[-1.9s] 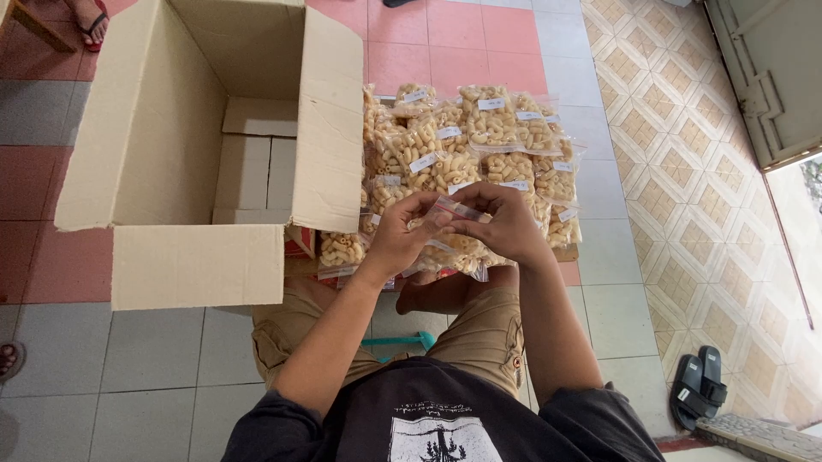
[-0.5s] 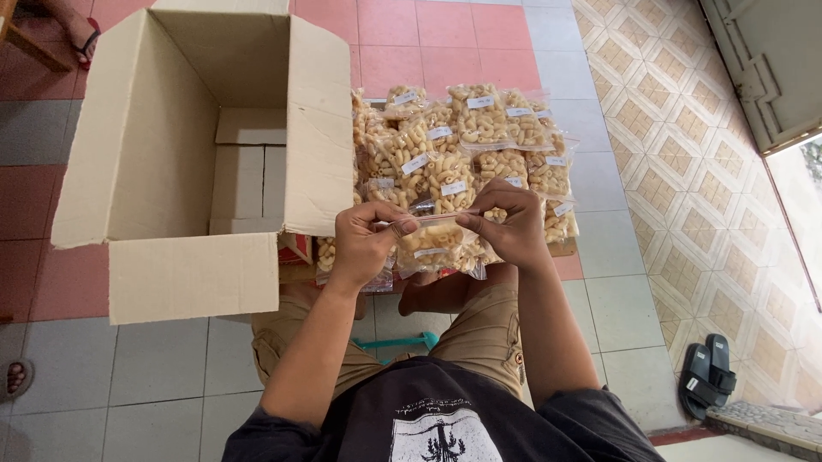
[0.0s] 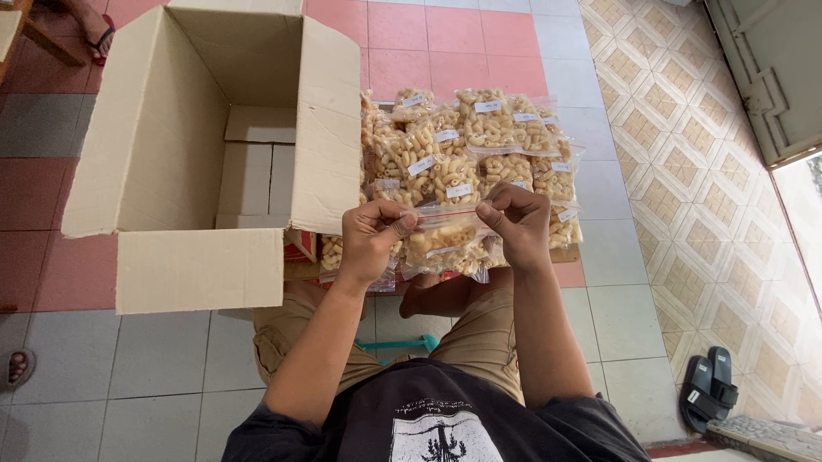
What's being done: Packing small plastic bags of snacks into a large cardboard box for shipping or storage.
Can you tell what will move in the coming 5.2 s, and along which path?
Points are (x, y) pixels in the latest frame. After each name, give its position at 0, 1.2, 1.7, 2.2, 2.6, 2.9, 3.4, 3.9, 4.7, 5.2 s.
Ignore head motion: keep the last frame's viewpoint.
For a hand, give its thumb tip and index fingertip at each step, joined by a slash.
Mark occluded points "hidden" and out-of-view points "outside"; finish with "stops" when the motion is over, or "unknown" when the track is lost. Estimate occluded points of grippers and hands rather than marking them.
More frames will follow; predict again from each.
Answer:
clear zip bag of macaroni snacks: (443, 239) (444, 231) (448, 231) (448, 220) (450, 214) (449, 205) (452, 198) (449, 190) (430, 184) (426, 183)
left hand: (420, 216)/(415, 217) (417, 210)/(425, 202) (417, 206)/(415, 205) (431, 213)/(429, 193) (438, 223)/(436, 200) (438, 213)/(434, 182) (448, 214)/(439, 176) (452, 218)/(437, 177) (446, 206)/(432, 185) (447, 200)/(429, 185)
right hand: (478, 208)/(487, 218) (458, 203)/(456, 205) (451, 204)/(458, 199) (473, 183)/(468, 180) (475, 181)/(469, 173) (484, 191)/(475, 195) (465, 223)/(468, 192) (456, 229)/(464, 185) (444, 214)/(446, 179) (446, 204)/(445, 178)

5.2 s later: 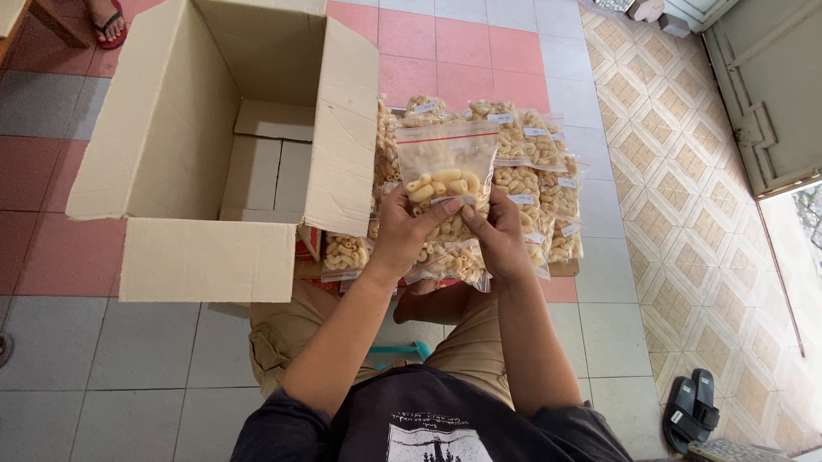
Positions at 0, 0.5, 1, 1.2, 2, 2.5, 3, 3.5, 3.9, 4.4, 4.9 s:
clear zip bag of macaroni snacks: (446, 187) (423, 187) (408, 167) (394, 145) (276, 163) (268, 219) (273, 224) (260, 238) (268, 241) (271, 242) (263, 234)
left hand: (467, 205)/(450, 190) (425, 193)/(413, 173) (317, 174)/(290, 140) (244, 191)/(234, 169) (211, 192)/(194, 169) (232, 204)/(149, 178) (234, 205)/(170, 179) (228, 198)/(181, 175) stops
right hand: (463, 209)/(462, 184) (460, 189)/(440, 181) (416, 185)/(420, 161) (386, 152)/(389, 124) (254, 148)/(236, 120) (239, 184)/(216, 158) (242, 190)/(214, 195) (243, 204)/(206, 208) (253, 202)/(216, 202) (247, 207)/(209, 218) (236, 197)/(208, 210)

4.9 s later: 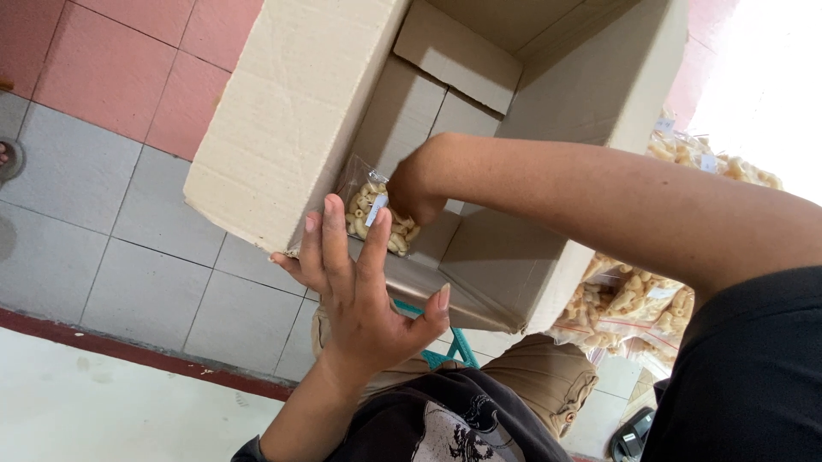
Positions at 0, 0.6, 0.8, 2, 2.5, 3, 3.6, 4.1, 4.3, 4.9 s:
clear zip bag of macaroni snacks: hidden hidden hidden (708, 333) (708, 333) (674, 314) (725, 391) (695, 460) outside outside
left hand: (444, 289)/(384, 214) (441, 286)/(383, 212) (448, 293)/(389, 217) (659, 387)/(664, 354) (668, 349)/(663, 309) (664, 358)/(659, 324) (692, 379)/(683, 376) outside/(763, 453) outside/(771, 434) outside
right hand: (398, 206)/(347, 196) (393, 202)/(357, 187) (417, 214)/(375, 179) (712, 388)/(725, 380) (717, 347)/(735, 334) (679, 305)/(709, 298) (754, 416)/(772, 386) (721, 428)/(721, 417) (739, 444)/(739, 431) (735, 454)/(732, 447)

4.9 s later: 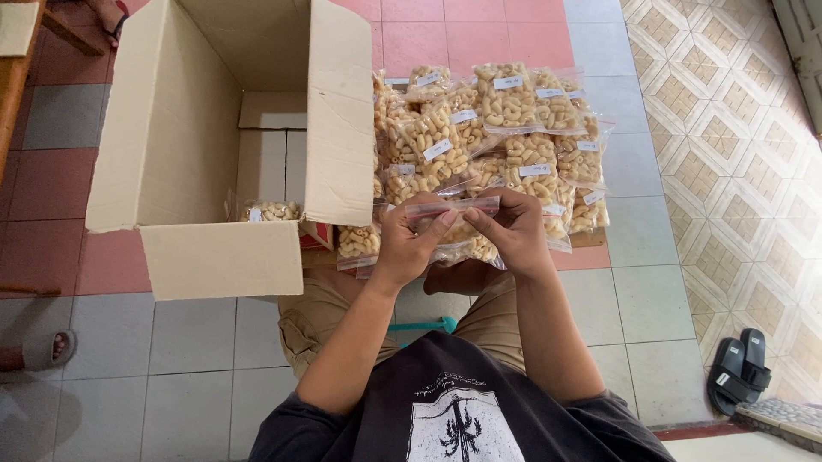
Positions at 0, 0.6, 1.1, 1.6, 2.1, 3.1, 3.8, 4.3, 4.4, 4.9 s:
clear zip bag of macaroni snacks: (456, 234) (459, 239) (460, 245) (461, 233) (457, 231) (457, 209) (451, 205) (450, 216) (452, 219) (450, 228)
left hand: (453, 209)/(453, 212) (435, 218)/(439, 223) (421, 209)/(440, 206) (448, 219)/(454, 210) (439, 211)/(450, 217) (450, 222)/(413, 168) (453, 233)/(444, 203) (440, 216)/(432, 187) (441, 219)/(418, 178) (449, 247)/(428, 188)
right hand: (465, 211)/(471, 212) (491, 203)/(490, 208) (488, 208)/(475, 195) (473, 199)/(474, 195) (467, 212)/(467, 205) (458, 227)/(468, 196) (454, 244)/(460, 206) (469, 219)/(507, 174) (475, 213)/(497, 178) (475, 211)/(475, 180)

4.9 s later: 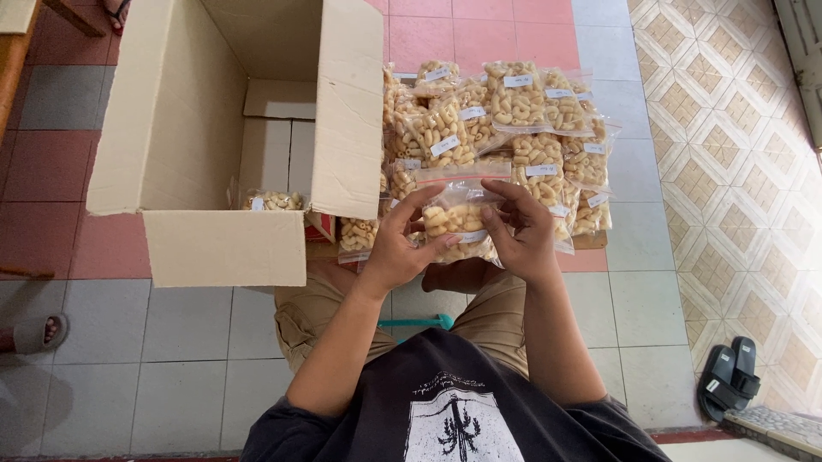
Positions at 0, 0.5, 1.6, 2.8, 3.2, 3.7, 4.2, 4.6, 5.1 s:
clear zip bag of macaroni snacks: (459, 223) (452, 222) (442, 219) (276, 110) (257, 154) (267, 163) (263, 164) stops
left hand: (457, 242)/(439, 182) (445, 240)/(427, 187) (437, 231)/(423, 191) (174, 146)/(155, 130) (155, 173)/(157, 158) (149, 173)/(157, 160) (150, 174)/(156, 158) stops
right hand: (485, 208)/(486, 176) (474, 230)/(476, 189) (463, 220)/(471, 174) (254, 100)/(245, 67) (227, 147)/(208, 136) (263, 156)/(235, 140) (263, 145)/(240, 156) (265, 150)/(243, 158) (260, 146)/(236, 168)

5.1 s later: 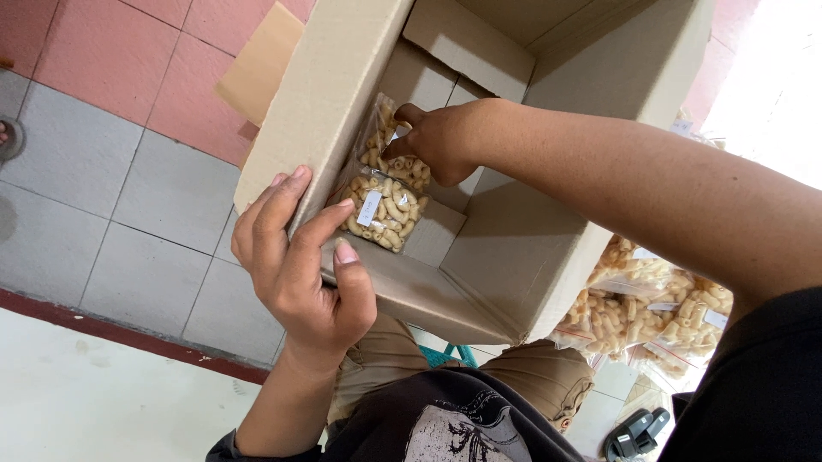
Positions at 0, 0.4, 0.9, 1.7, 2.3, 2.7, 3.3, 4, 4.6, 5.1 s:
clear zip bag of macaroni snacks: (639, 230) (639, 230) (639, 230) (639, 230) (639, 230) (639, 230) (639, 230) (687, 289) (675, 405) (655, 410)
left hand: (338, 249)/(349, 206) (341, 247)/(351, 206) (391, 263)/(385, 217) (741, 412)/(749, 377) (662, 396)/(670, 371) (670, 381)/(675, 358) (662, 381)/(666, 365) (679, 399)/(687, 383) outside/(724, 427) outside/(723, 445)
right hand: (443, 164)/(382, 158) (446, 154)/(397, 135) (508, 264)/(486, 190) (803, 430)/outside (736, 399)/(774, 383) (742, 397)/(779, 382) (647, 324)/(674, 312) (749, 353)/(801, 356) outside/(821, 428) (751, 450)/(749, 446)

